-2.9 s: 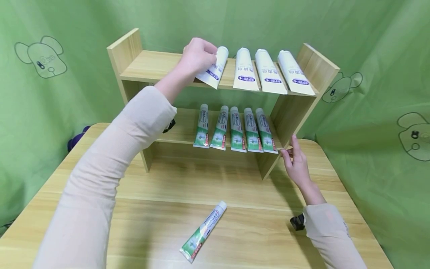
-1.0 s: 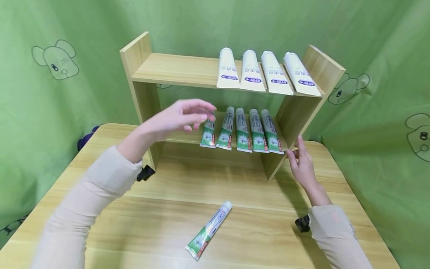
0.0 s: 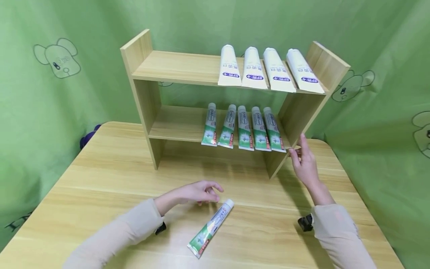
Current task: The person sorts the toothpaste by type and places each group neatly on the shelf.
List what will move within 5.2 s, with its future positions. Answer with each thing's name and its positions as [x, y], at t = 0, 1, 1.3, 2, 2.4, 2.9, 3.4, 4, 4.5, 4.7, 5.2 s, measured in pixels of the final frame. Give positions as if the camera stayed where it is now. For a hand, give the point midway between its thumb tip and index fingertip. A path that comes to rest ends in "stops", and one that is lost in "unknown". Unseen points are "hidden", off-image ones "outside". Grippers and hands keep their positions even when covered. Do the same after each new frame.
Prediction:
green and white toothpaste tube: [211, 228] [211, 228] [211, 228] [209, 218] [209, 206] [203, 188] [188, 152] [187, 146] [187, 143] [188, 140] [192, 136]
left hand: [231, 195] [227, 221] [226, 223] [224, 213] [224, 201] [218, 181] [203, 148] [200, 139] [201, 137] [203, 145] [205, 145]

